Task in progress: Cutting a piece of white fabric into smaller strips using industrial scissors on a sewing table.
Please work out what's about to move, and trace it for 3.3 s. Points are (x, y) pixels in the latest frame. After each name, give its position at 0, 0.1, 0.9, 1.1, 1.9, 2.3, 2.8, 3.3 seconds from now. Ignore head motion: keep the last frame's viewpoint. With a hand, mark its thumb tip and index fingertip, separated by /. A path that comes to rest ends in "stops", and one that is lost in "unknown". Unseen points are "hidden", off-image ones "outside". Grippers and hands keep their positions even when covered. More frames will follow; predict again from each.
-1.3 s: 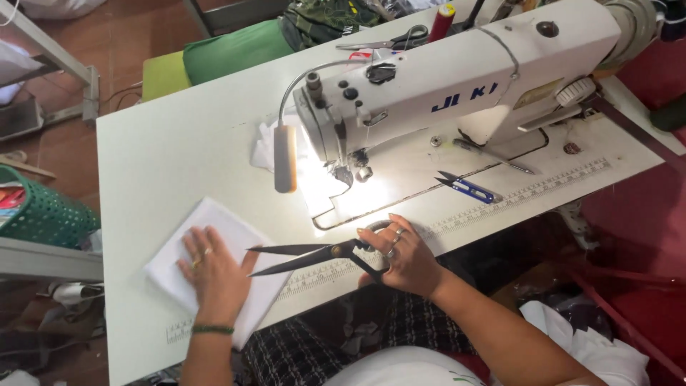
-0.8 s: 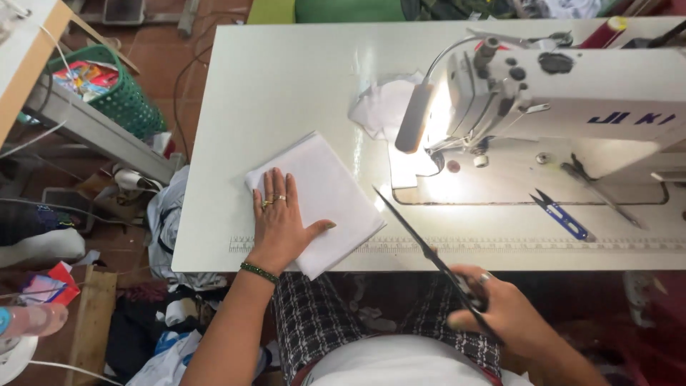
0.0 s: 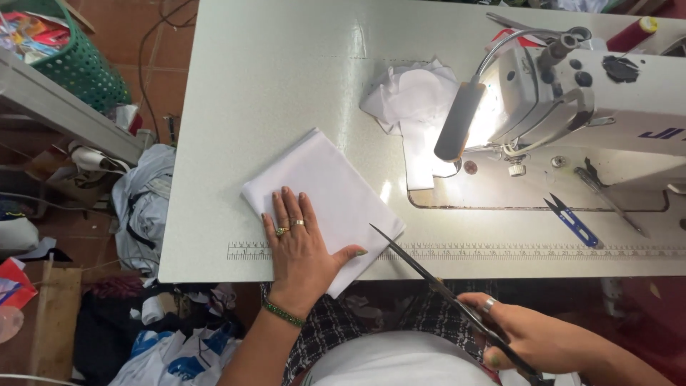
large black tailor scissors: (439, 287) (431, 281) (422, 279) (401, 258) (403, 263) (384, 244) (372, 229) (369, 225)
left hand: (365, 247)/(300, 190) (365, 247)/(300, 190) (368, 249)/(301, 191) (369, 249)/(299, 190) (368, 248)/(298, 189) (368, 248)/(296, 189) (369, 255)/(302, 191) (341, 222)/(286, 165)
right hand: (486, 356)/(452, 301) (467, 349)/(438, 294) (431, 332)/(431, 298) (410, 317)/(417, 280) (411, 318)/(419, 299) (389, 299)/(398, 273) (377, 275)/(390, 258) (372, 260)/(382, 257)

